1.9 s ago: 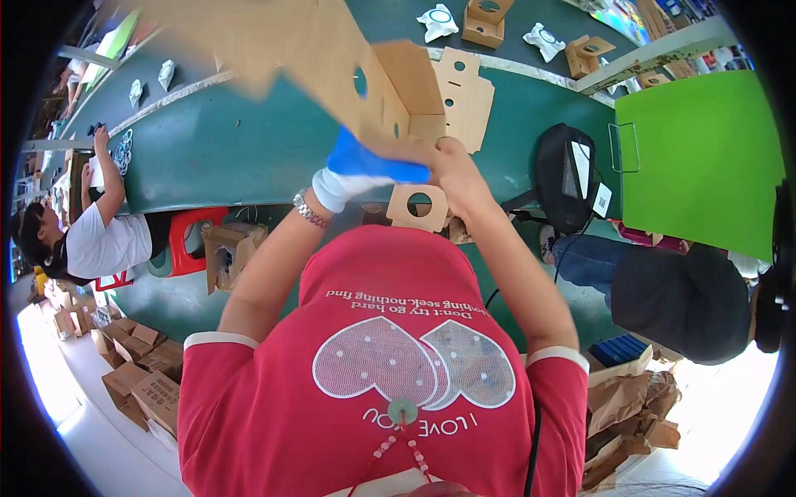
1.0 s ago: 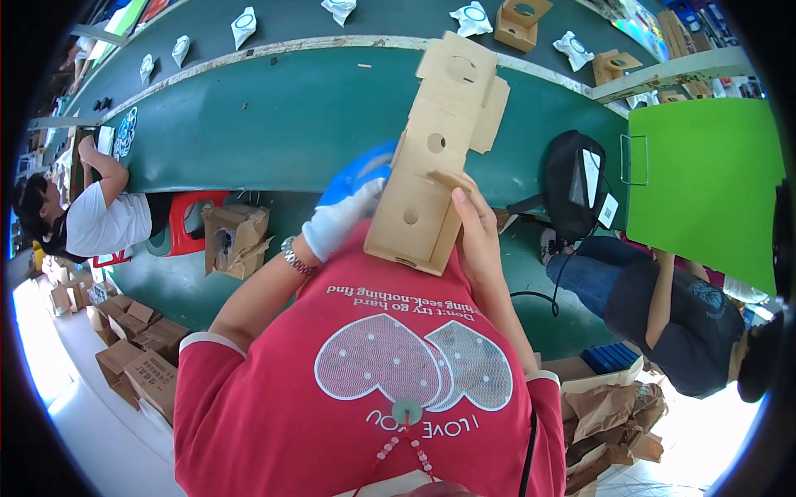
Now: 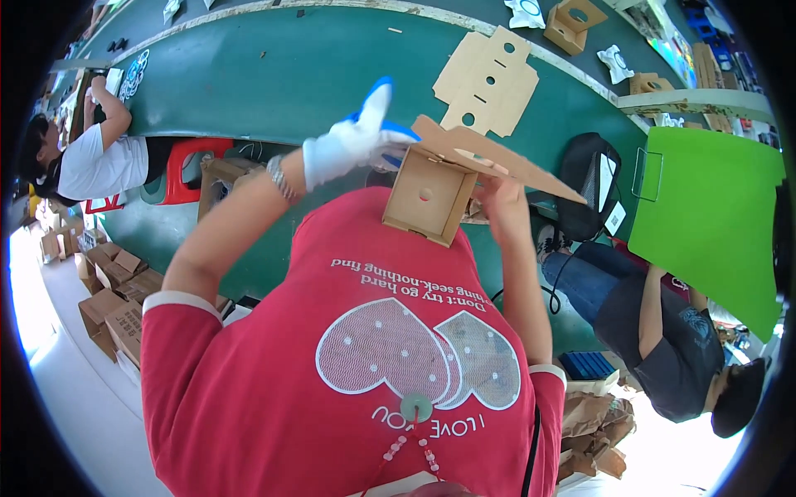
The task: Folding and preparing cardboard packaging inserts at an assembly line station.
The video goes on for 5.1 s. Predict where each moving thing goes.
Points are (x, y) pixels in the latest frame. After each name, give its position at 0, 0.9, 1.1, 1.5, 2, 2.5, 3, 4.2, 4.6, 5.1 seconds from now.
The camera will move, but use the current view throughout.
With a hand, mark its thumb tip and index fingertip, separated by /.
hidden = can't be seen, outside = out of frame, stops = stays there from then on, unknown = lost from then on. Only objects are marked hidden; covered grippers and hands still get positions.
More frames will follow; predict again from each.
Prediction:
brown die-cut cardboard insert: (435, 186) (518, 88) (549, 97) (519, 94) (465, 116) (478, 120) (448, 113) hidden hidden (594, 6)
brown die-cut cardboard insert: (485, 89) (485, 89) (485, 89) (485, 89) (485, 89) (485, 89) (485, 89) (485, 89) (433, 94) (446, 82)
left hand: (403, 143)/(409, 137) (459, 163)/(452, 94) (497, 165)/(508, 100) (474, 164)/(463, 103) (436, 150)/(451, 105) (445, 142)/(448, 120) (447, 139)/(451, 127) outside (399, 188)/(395, 169) (406, 149)/(409, 157)
right hand: (508, 160)/(473, 159) (486, 139)/(493, 138) (488, 142)/(495, 144) (472, 144)/(484, 143) (462, 141)/(466, 134) (468, 155)/(472, 137) (464, 145)/(475, 143) (483, 155)/(492, 157) (432, 189)/(448, 179) (436, 173)/(460, 172)

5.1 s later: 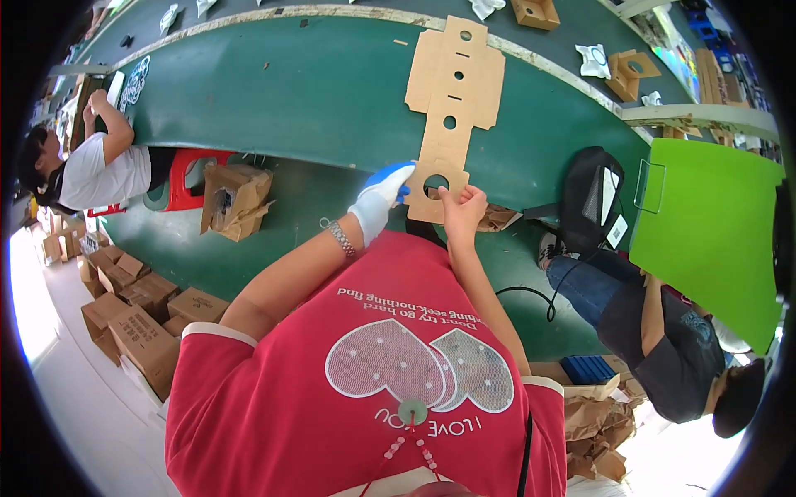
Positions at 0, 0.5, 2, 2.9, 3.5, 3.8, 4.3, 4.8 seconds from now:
brown die-cut cardboard insert: (453, 99) (465, 81) (421, 162) (433, 204) (436, 202) (453, 108) (448, 94) (432, 173)
left hand: (412, 167)/(414, 173) (435, 148)/(407, 142) (397, 113)/(399, 75) (421, 118)/(431, 131) (462, 141)/(465, 121) (447, 165)/(467, 113) (459, 145)/(460, 102) (401, 173)/(412, 140)
right hand: (441, 188)/(465, 187) (451, 157)/(459, 162) (462, 153)/(486, 98) (486, 145)/(462, 148) (476, 146)/(478, 142) (490, 135)/(484, 145) (457, 165)/(506, 126) (474, 183)/(467, 156)

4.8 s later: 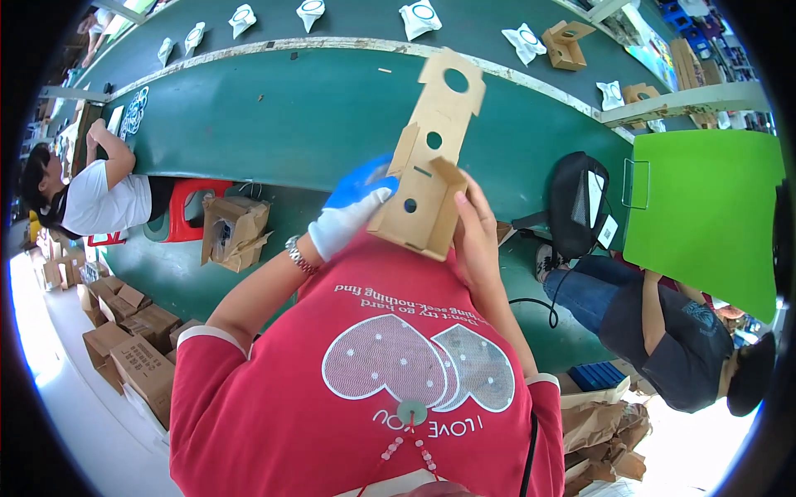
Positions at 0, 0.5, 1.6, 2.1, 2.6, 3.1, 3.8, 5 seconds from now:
brown die-cut cardboard insert: (420, 189) (422, 193) (431, 214) (429, 174) (446, 165) (457, 175) (437, 179) outside
left hand: (391, 189)/(400, 159) (410, 173)/(407, 150) (431, 192)/(429, 177) (437, 197)/(431, 131) (468, 187)/(462, 133) (471, 189)/(468, 132) (444, 163)/(450, 152) (424, 34)/(430, 18)
right hand: (461, 194)/(453, 171) (452, 171)/(454, 175) (441, 193)/(442, 184) (467, 166)/(475, 165) (467, 168)/(477, 170) (464, 164)/(476, 166) (463, 186)/(470, 171) (588, 346)/(585, 335)

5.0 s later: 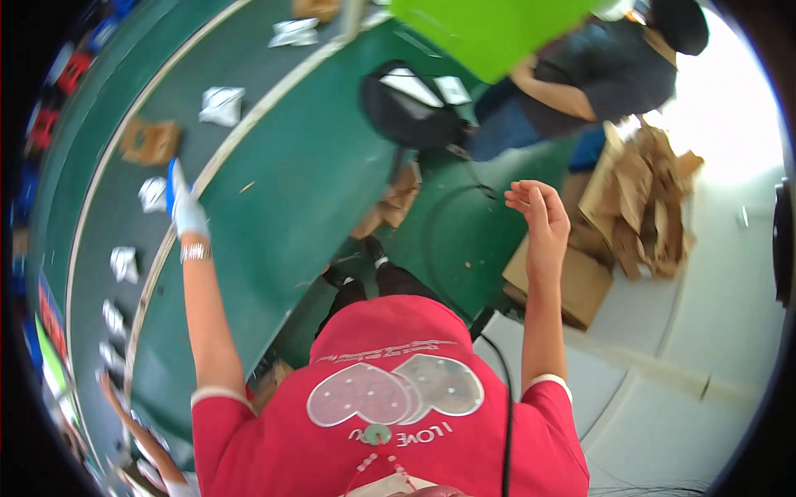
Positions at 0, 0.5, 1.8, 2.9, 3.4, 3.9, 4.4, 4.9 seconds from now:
stack of flat cardboard blanks: hidden hidden (653, 231) (653, 231) (653, 231) (652, 233) (654, 232) (649, 213)
left hand: (188, 179)/(177, 165) (388, 219)/(386, 199) (429, 100)/(434, 121) (387, 106)/(386, 119) (400, 112)/(398, 125) unknown
right hand: (527, 192)/(516, 186) (512, 241)/(498, 245) (652, 229)/(649, 224) (657, 264)/(644, 268) (652, 271)/(635, 273) (654, 258)/(641, 258) (655, 274)/(647, 268) (650, 238)/(641, 228)

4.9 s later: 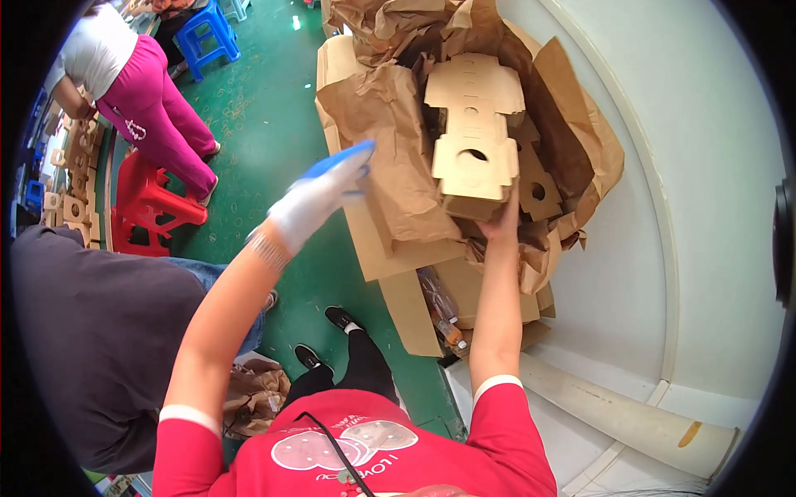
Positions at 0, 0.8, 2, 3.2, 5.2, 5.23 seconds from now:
stack of flat cardboard blanks: (474, 128) (461, 138) (459, 203) hidden outside outside
left hand: (357, 158)/(365, 152) (438, 162)/(438, 162) (348, 440)/(306, 297) unknown
right hand: (518, 177)/(490, 167) (506, 165)/(483, 181) (496, 332)/(507, 206) unknown

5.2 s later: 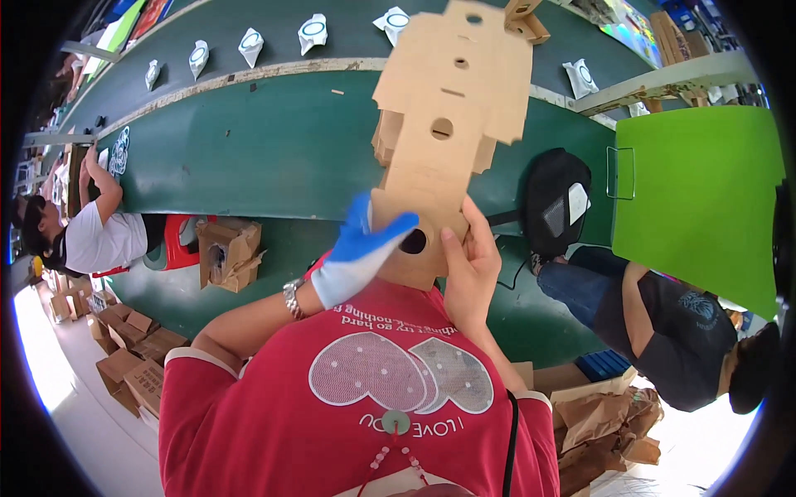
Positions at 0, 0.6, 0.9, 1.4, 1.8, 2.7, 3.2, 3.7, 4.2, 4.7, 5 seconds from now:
brown die-cut cardboard insert: (445, 114) (444, 111) (385, 97) (387, 147) (345, 207) (343, 227) (359, 235) (375, 102) (338, 141) (299, 176) (280, 188)
left hand: (411, 224)/(389, 190) (408, 195)/(419, 200) (268, 57)/(355, 55) (355, 136)/(351, 77) (333, 138)/(349, 125) (318, 183)/(343, 168) (348, 191)/(340, 180) (329, 175)/(301, 110) (324, 171)/(347, 140) (275, 162)/(346, 131) (217, 204)/(324, 142)
right hand: (446, 234)/(461, 197) (437, 195)/(434, 217) (411, 194)/(394, 218) (441, 127)/(461, 92) (384, 147)/(383, 134) (368, 192)/(361, 182) (358, 182)/(371, 174) (372, 140)/(389, 133) (336, 218)/(406, 153) (316, 283)/(328, 244) (316, 276)/(312, 251)

